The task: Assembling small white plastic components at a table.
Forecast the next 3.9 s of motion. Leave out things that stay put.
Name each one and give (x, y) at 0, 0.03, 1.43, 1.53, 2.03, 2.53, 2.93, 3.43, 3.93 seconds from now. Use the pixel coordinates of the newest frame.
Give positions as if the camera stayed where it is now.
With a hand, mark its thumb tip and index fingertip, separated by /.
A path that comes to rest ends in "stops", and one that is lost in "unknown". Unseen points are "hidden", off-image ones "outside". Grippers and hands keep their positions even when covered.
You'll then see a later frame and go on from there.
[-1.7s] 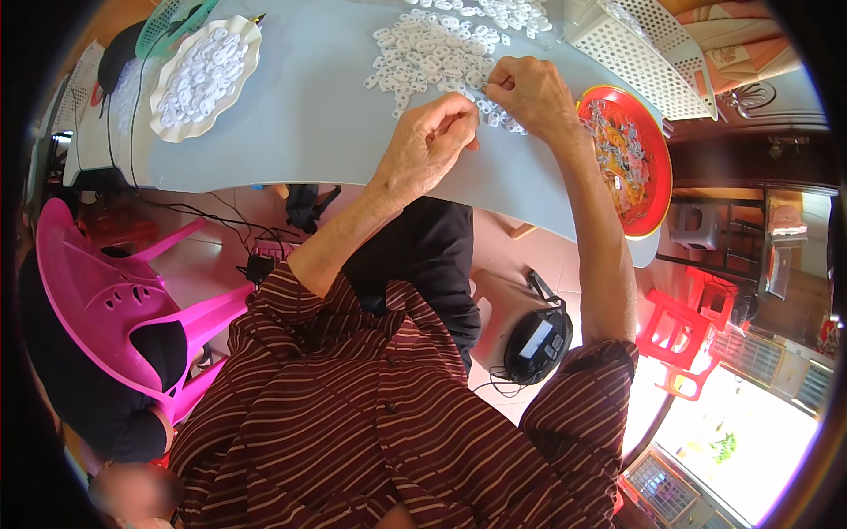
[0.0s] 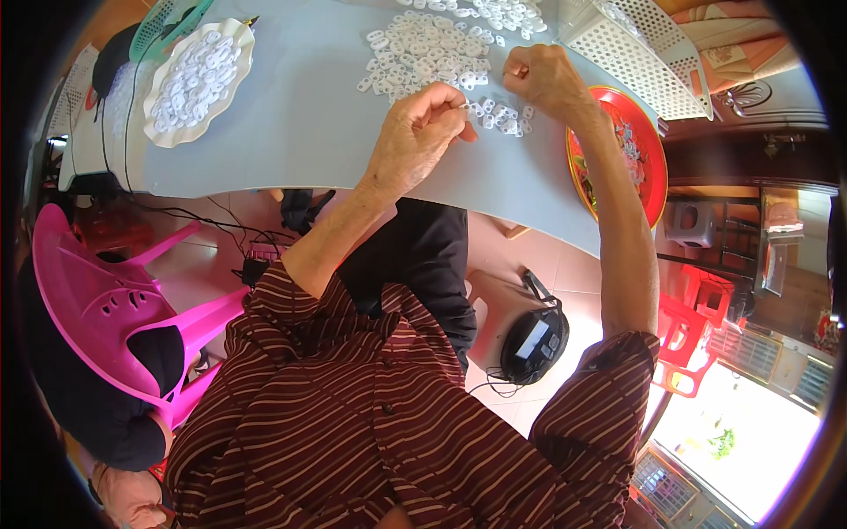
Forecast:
small white plastic base piece: (466, 104) (466, 105) (466, 105) (465, 104) (466, 115) (464, 111) (467, 111) (471, 114) (478, 121)
left hand: (463, 114)/(468, 113) (463, 114)/(468, 113) (460, 115)/(463, 117) (462, 115)/(465, 113) (460, 122)/(463, 118) (456, 118)/(459, 115) (460, 120)/(461, 118) (463, 121)/(461, 123) (469, 128)/(471, 130)
right hand: (512, 73)/(512, 71) (514, 74)/(513, 71) (519, 94)/(521, 90) (518, 90)/(521, 86) (491, 115)/(483, 109) (478, 109)/(481, 93) (485, 108)/(491, 93) (482, 112)/(486, 98) (485, 117)/(480, 126)

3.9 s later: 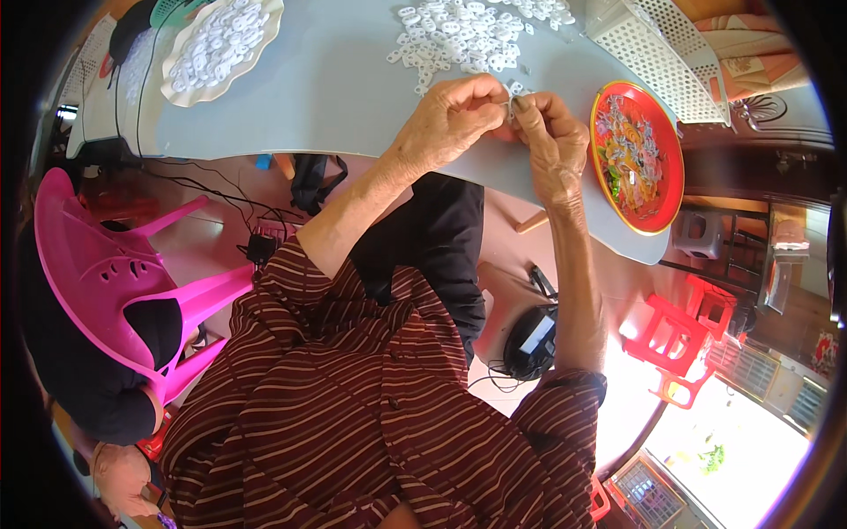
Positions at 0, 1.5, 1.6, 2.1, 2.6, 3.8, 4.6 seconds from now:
small white plastic cover piece: hidden hidden hidden hidden (503, 71) (502, 84) (509, 89)
left hand: (502, 110)/(504, 113) (493, 97)/(503, 102) (493, 97)/(500, 105) (469, 57)/(469, 48) (495, 69)/(501, 74) (497, 70)/(495, 89) (509, 82)/(485, 105)
right hand: (519, 101)/(512, 111) (513, 89)/(505, 104) (513, 97)/(505, 108) (516, 97)/(503, 99) (528, 99)/(514, 91) (507, 100)/(513, 86) (515, 104)/(519, 87)

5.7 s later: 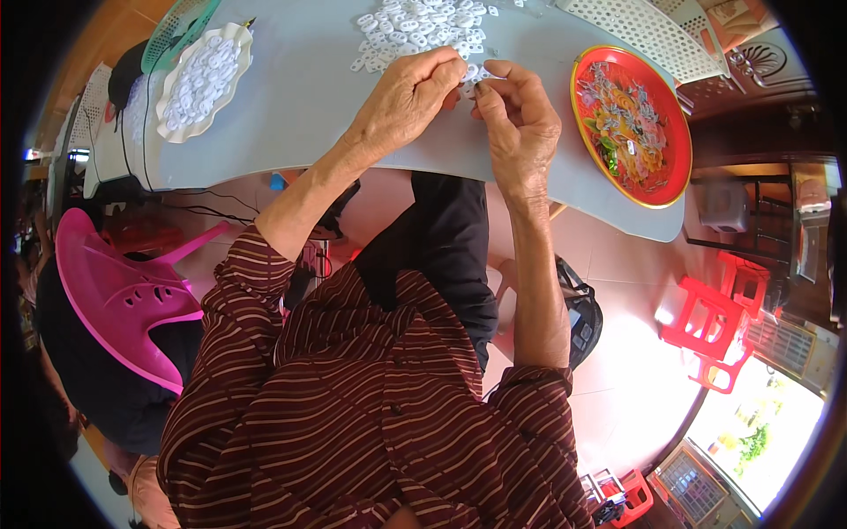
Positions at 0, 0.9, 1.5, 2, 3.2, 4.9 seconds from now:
small white plastic cover piece: (472, 73) (469, 78) (469, 88) (474, 80) (469, 91) (472, 84)
left hand: (462, 62)/(454, 82) (465, 66)/(463, 84) (463, 72)/(461, 91) (464, 78)/(463, 90) (457, 88)/(448, 93) (459, 88)/(456, 94)
right hand: (483, 90)/(489, 69) (465, 95)/(474, 69) (454, 101)/(462, 78) (475, 94)/(483, 75) (455, 106)/(469, 84) (470, 99)/(479, 75)

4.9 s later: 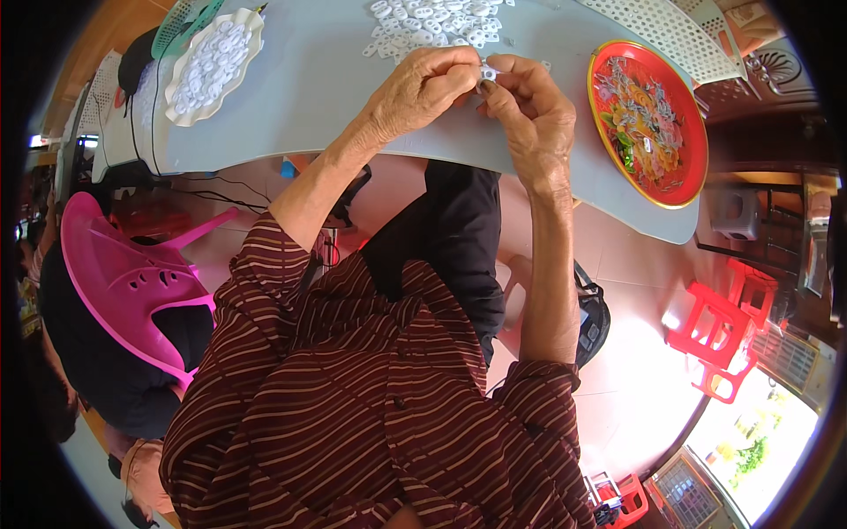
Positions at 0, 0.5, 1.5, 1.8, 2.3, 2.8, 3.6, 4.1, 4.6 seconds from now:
small white plastic base piece: (487, 75) (485, 83) (485, 84) (483, 88) (491, 84) (527, 53) (565, 24) hidden hidden
small white plastic cover piece: (487, 73) (485, 81) (485, 82) (483, 87) (491, 82) (527, 52) (565, 24) hidden hidden
left hand: (473, 76)/(471, 82) (472, 69)/(459, 87) (466, 73)/(462, 89) (467, 78)/(455, 89) (475, 72)/(472, 90) (490, 90)/(478, 110) (480, 96)/(476, 114) (484, 102)/(478, 118) (481, 97)/(481, 111)
right hand: (485, 88)/(494, 64) (472, 95)/(484, 69) (467, 93)/(488, 77) (467, 97)/(491, 84) (484, 91)/(492, 82) outside (580, 23)/(575, 18) outside outside/(537, 1)

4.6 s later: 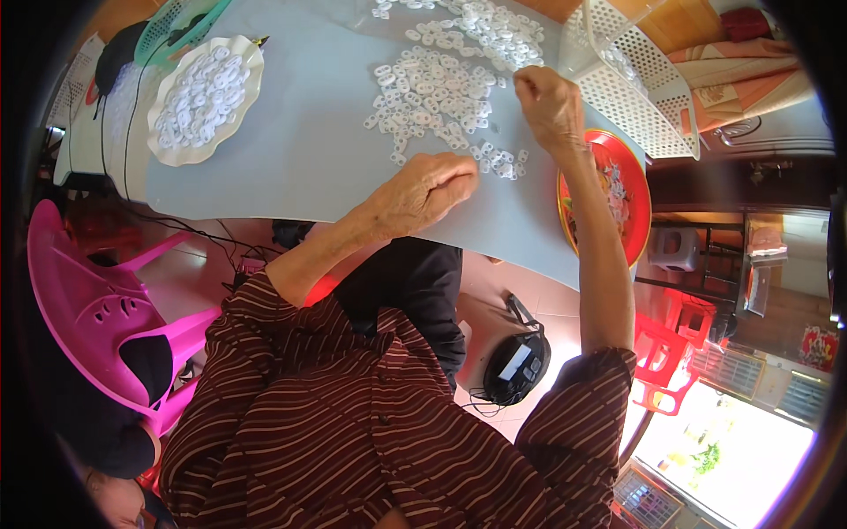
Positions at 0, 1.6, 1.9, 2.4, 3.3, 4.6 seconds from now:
small white plastic base piece: hidden hidden hidden (465, 128) (465, 155) (475, 171)
left hand: (470, 181)/(465, 190) (478, 176)/(470, 186) (477, 175)/(472, 185) (453, 121)/(455, 122) (464, 161)/(462, 165) (471, 173)/(471, 173)
right hand: (528, 77)/(526, 78) (487, 103)/(483, 92) (482, 96)/(482, 90) (481, 131)/(475, 134) (513, 106)/(508, 102) (492, 165)/(489, 159)

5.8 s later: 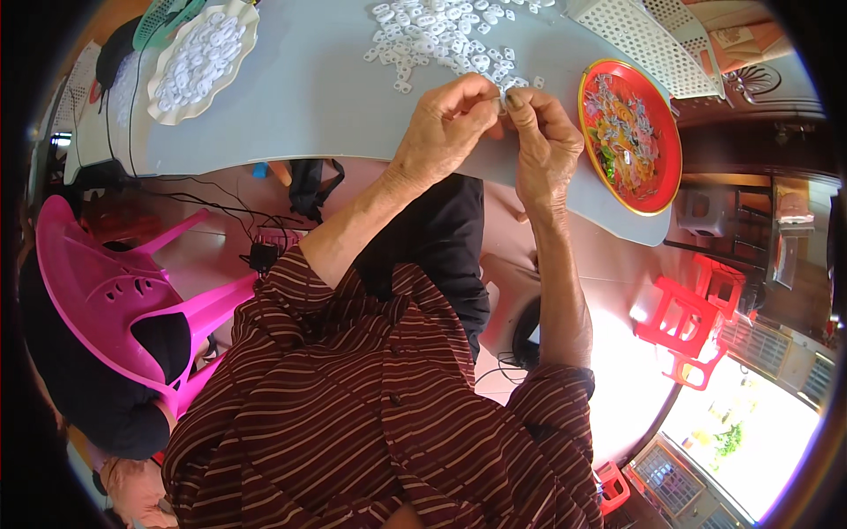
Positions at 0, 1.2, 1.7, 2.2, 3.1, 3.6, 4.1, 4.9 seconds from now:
small white plastic cover piece: hidden hidden hidden hidden hidden (473, 59) (499, 75) (495, 74)
left hand: (499, 107)/(499, 108) (498, 116)/(498, 119) (492, 112)/(498, 112) (493, 108)/(497, 114) (475, 61)/(471, 63) (460, 65)/(461, 57) (489, 71)/(487, 71) (494, 67)/(493, 75)

